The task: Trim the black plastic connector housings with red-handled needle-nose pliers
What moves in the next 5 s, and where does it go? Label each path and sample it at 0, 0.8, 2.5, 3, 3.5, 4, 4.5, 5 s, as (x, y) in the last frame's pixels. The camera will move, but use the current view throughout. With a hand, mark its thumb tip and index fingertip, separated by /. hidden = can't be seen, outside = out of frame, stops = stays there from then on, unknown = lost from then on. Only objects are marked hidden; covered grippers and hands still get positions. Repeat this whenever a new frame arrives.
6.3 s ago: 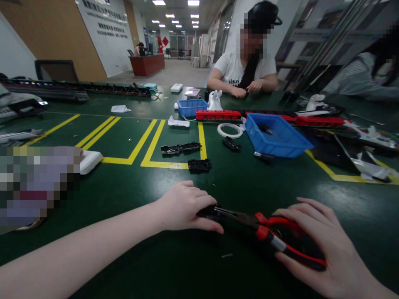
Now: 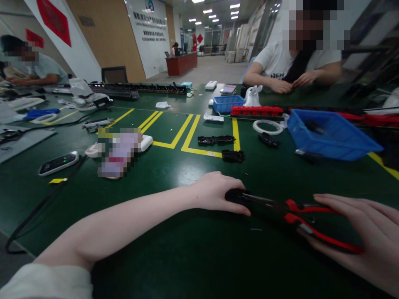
red-handled needle-nose pliers: (295, 214) (286, 216) (287, 217) (288, 219) (288, 219) (288, 218) (294, 225) (296, 228)
black plastic connector housing: (237, 197) (234, 203) (232, 203) (232, 203) (232, 203) (234, 206) (235, 209) (236, 211)
right hand: (309, 226)/(311, 199) (299, 234)/(300, 202) (290, 232)/(280, 203) (290, 232)/(281, 204) (289, 232)/(282, 204) (290, 230)/(283, 204) (289, 236)/(290, 212) (296, 235)/(293, 215)

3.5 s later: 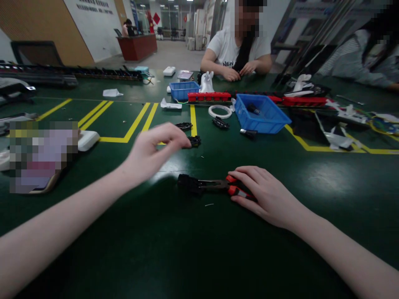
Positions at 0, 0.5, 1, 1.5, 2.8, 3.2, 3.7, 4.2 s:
red-handled needle-nose pliers: (233, 185) (233, 184) (237, 189) (237, 191) (239, 193) stops
black plastic connector housing: (190, 184) (191, 186) (192, 188) (193, 190) (192, 194) stops
right hand: (234, 195)/(229, 174) (234, 194)/(230, 174) (234, 199)/(234, 179) (237, 196)/(235, 181) (242, 198)/(234, 182) stops

